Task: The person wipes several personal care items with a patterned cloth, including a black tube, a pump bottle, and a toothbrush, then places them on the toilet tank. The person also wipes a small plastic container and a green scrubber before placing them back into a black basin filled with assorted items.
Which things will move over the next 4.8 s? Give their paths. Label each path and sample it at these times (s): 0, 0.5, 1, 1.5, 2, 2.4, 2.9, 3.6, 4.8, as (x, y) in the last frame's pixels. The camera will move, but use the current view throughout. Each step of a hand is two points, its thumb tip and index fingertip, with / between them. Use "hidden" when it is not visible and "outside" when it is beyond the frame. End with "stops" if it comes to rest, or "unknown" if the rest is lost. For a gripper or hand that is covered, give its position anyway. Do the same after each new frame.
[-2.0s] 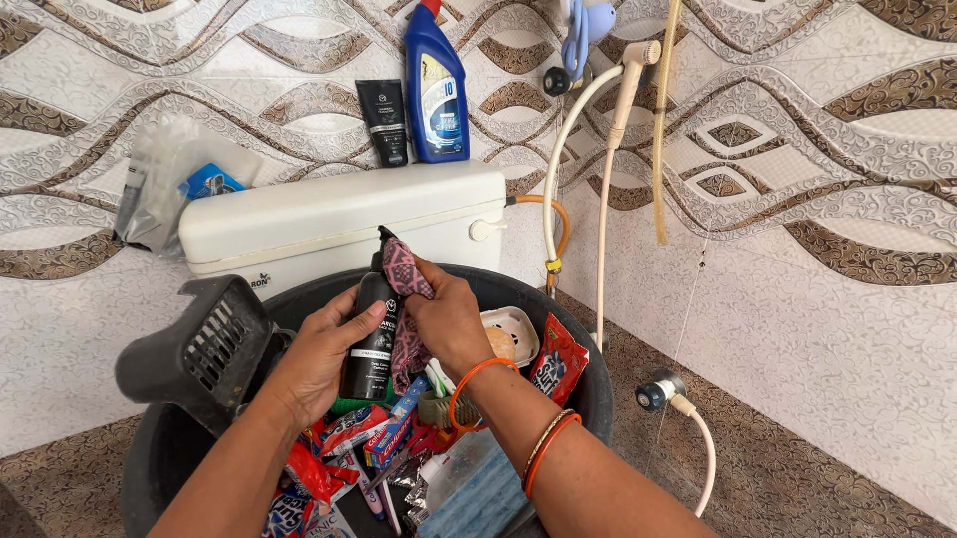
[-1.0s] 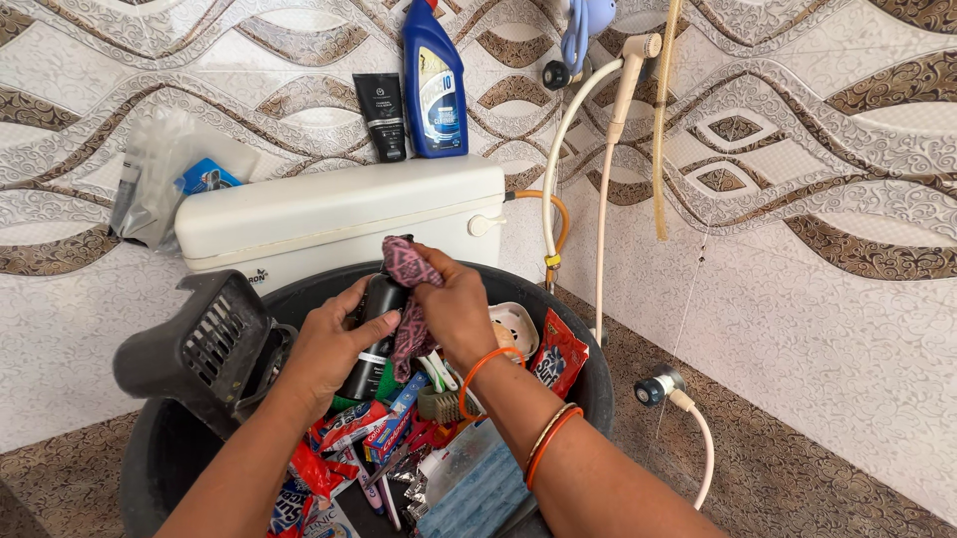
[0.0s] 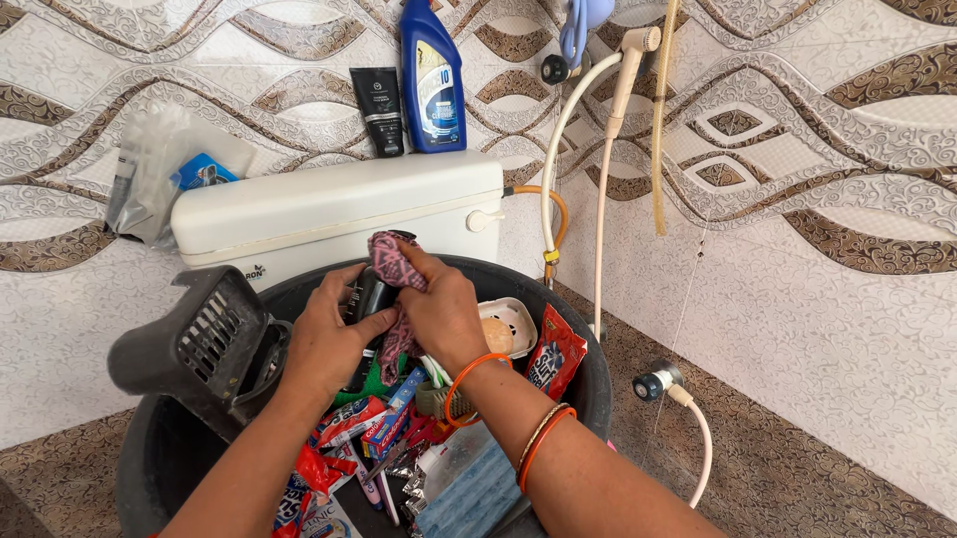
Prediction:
black pump bottle: (368, 314) (381, 321) (358, 319) (373, 325) (373, 318) (313, 264) (259, 261) (301, 258) (311, 267)
pink patterned cloth: (393, 272) (423, 283) (369, 274) (397, 259) (399, 267) (340, 293) (330, 341) (361, 361) (374, 458)
left hand: (393, 316)/(359, 267) (378, 298)/(393, 275) (351, 283)/(358, 269) (366, 283)/(373, 278) (378, 290)/(387, 276) (304, 264)/(313, 243) (237, 254)/(237, 236) (330, 269)/(281, 222) (326, 260)/(282, 230)
right hand: (409, 288)/(401, 237) (418, 277)/(412, 242) (396, 305)/(372, 248) (409, 290)/(402, 238) (408, 300)/(398, 245) (373, 334)/(326, 277) (360, 361)/(305, 315) (380, 312)/(363, 303) (357, 430)/(342, 428)

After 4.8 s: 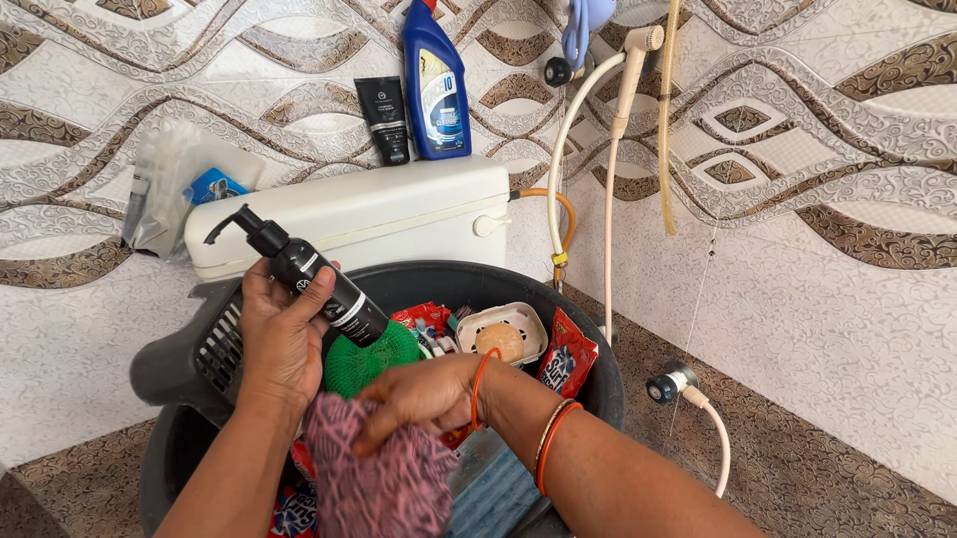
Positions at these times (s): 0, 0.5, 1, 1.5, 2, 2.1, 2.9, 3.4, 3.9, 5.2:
black pump bottle: (314, 284) (332, 298) (330, 296) (347, 301) (387, 271) (397, 242) (403, 171) (391, 166) (360, 171) (389, 187)
left hand: (329, 277)/(286, 248) (346, 290)/(309, 260) (354, 294)/(313, 271) (373, 301)/(334, 285) (416, 284)/(368, 263) (418, 261)/(375, 233) (392, 263)/(369, 219) (406, 271)/(375, 213) (409, 261)/(360, 211) (360, 237)/(346, 192)
right hand: (363, 444)/(349, 441) (345, 420)/(359, 427) (358, 365)/(390, 317) (360, 368)/(397, 325) (389, 332)/(418, 305) (395, 306)/(423, 283) (392, 205)/(407, 191) (379, 203)/(398, 192) (367, 207)/(399, 205) (363, 211)/(375, 214)

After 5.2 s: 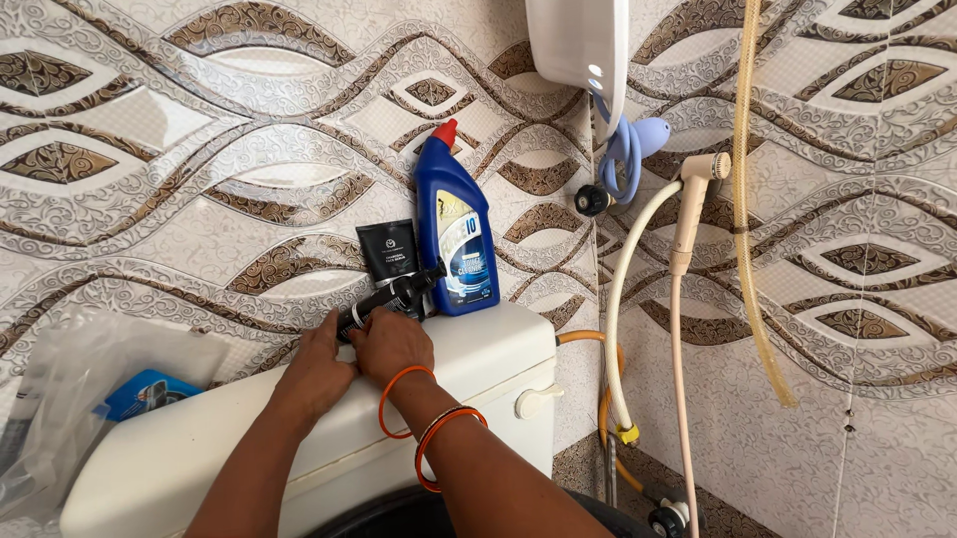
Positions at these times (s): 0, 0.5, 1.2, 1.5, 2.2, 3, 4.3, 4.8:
black pump bottle: (386, 300) (364, 294) (354, 284) (357, 284) (360, 277) (366, 281) (369, 291) (369, 291)
left hand: (348, 371)/(329, 310) (362, 360)/(327, 301) (350, 340)/(334, 301) (353, 346)/(333, 301) (352, 337)/(343, 317) (351, 345)/(358, 311) (370, 351)/(369, 351) (357, 366)/(372, 353)
right hand: (352, 337)/(368, 337) (358, 330)/(370, 306) (353, 334)/(355, 309) (365, 333)/(371, 303) (368, 344)/(376, 304) (395, 328)/(390, 303) (457, 348)/(433, 335) (448, 396)/(422, 357)

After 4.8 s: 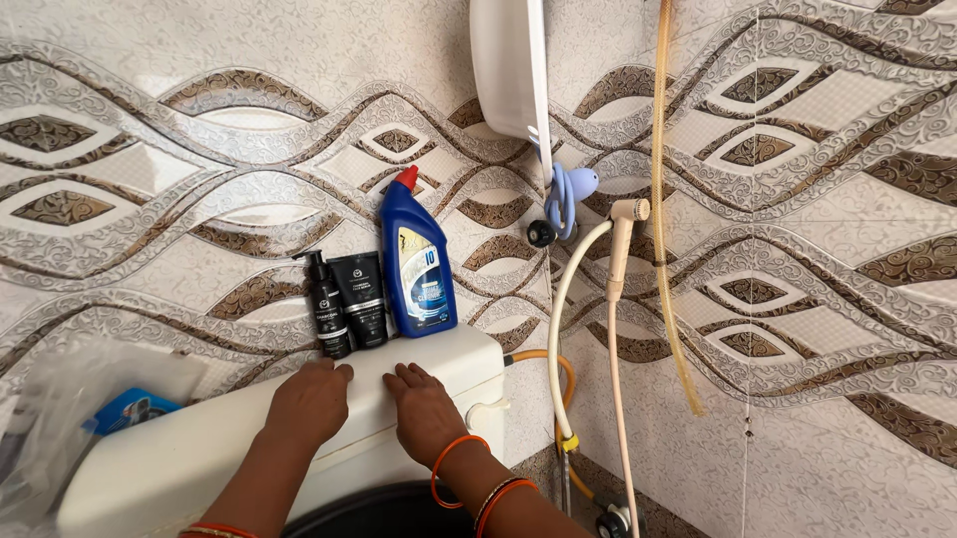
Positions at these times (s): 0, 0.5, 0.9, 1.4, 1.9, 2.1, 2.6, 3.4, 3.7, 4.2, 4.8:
left hand: (331, 386)/(347, 374) (339, 495)/(349, 453) outside/(350, 519) outside outside outside outside outside/(413, 483) outside/(413, 512) outside outside/(408, 536)
right hand: (414, 413)/(391, 377) (397, 499)/(365, 460) outside outside outside outside outside outside/(464, 479) outside/(430, 526) outside/(450, 463) outside/(432, 507)

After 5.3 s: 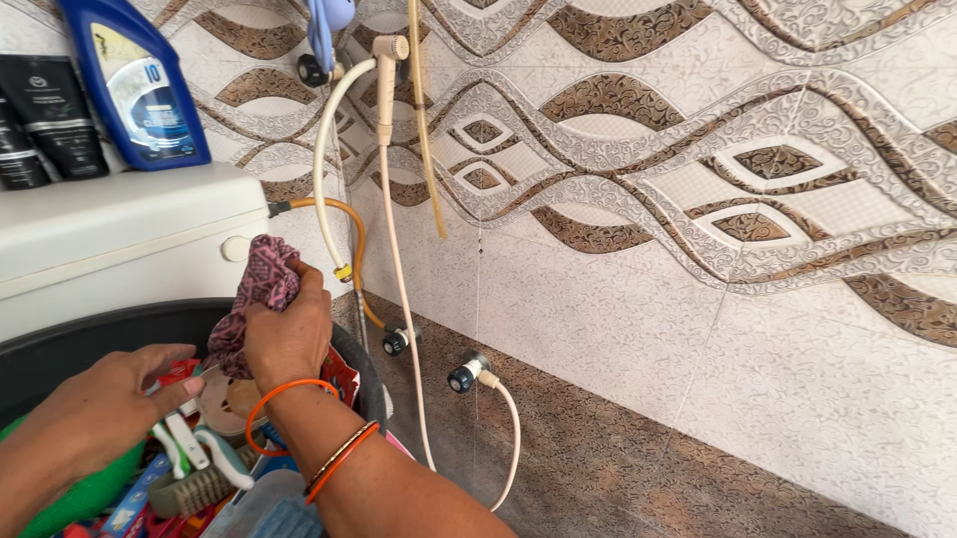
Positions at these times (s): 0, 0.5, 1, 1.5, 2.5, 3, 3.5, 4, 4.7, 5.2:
pink patterned cloth: (259, 296) (248, 283) (208, 293) (180, 336) (152, 312) (185, 316) (219, 286) (254, 263) (172, 281) (57, 358)
white and teal toothbrush: (223, 456) (223, 456) hidden hidden (176, 379) (19, 347) (56, 362) (189, 347) hidden hidden
left hand: (201, 386)/(182, 360) (189, 426)/(184, 392) (226, 361)/(254, 335) (228, 352)/(225, 333) (211, 387)/(209, 365) (159, 337)/(168, 321) (205, 341)/(204, 325) (247, 370)/(245, 322) (187, 363)/(218, 325) (119, 373)/(134, 342)
right hand: (254, 306)/(294, 264) (255, 315)/(271, 272) (232, 346)/(240, 300) (222, 351)/(223, 340) (245, 351)/(228, 302) (261, 322)/(261, 273) (282, 284)/(303, 241) (306, 268)/(329, 231) (259, 275)/(282, 230) (200, 332)/(200, 274)

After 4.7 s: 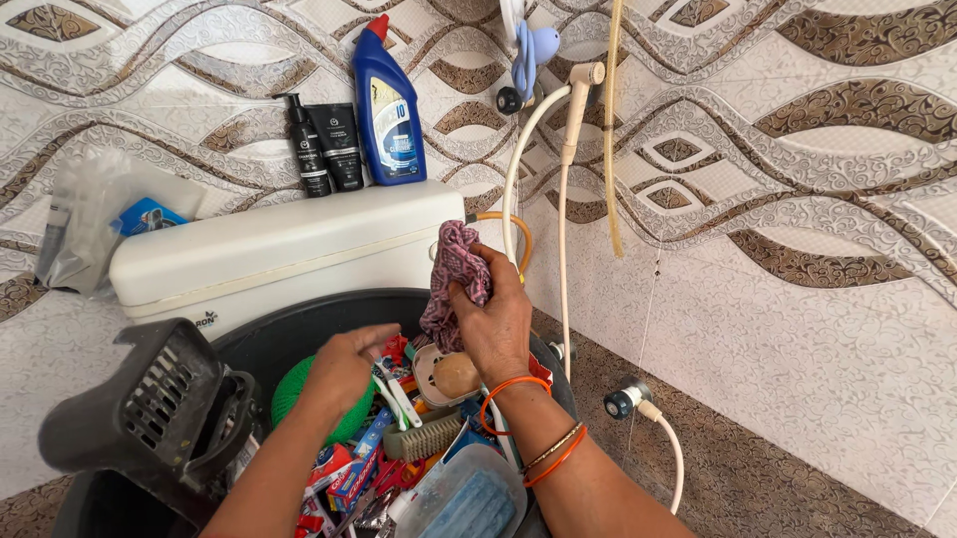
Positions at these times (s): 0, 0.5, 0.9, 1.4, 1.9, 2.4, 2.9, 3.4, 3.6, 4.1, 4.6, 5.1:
pink patterned cloth: (455, 276) (402, 315) (407, 317) (450, 287) (397, 333) (389, 354) (348, 323) (329, 368) (325, 360) (298, 318) (313, 338) (317, 336)
olive green scrub brush: (425, 438) (425, 438) (425, 438) (425, 438) (425, 438) (425, 438) (425, 438) (385, 431) (362, 422) (336, 487) outside outside
left hand: (373, 356)/(397, 327) (324, 356)/(334, 333) (357, 385)/(376, 385) (277, 350)/(298, 322) (394, 321)/(395, 314) (403, 345)/(388, 319) (343, 332)/(312, 301) (318, 370)/(303, 343) (309, 369)/(294, 333) (301, 335)/(255, 299) (301, 355)/(276, 316) (302, 358)/(280, 319)
right hand: (452, 286)/(473, 250) (403, 328)/(408, 280) (410, 326)/(413, 281) (449, 292)/(468, 257) (395, 325)/(412, 295) (410, 297)/(409, 306) (413, 414)/(418, 398) (403, 450)/(371, 434) (376, 437)/(340, 409) (320, 486)/(295, 451) (312, 536)/(292, 525) (387, 422)/(363, 435)

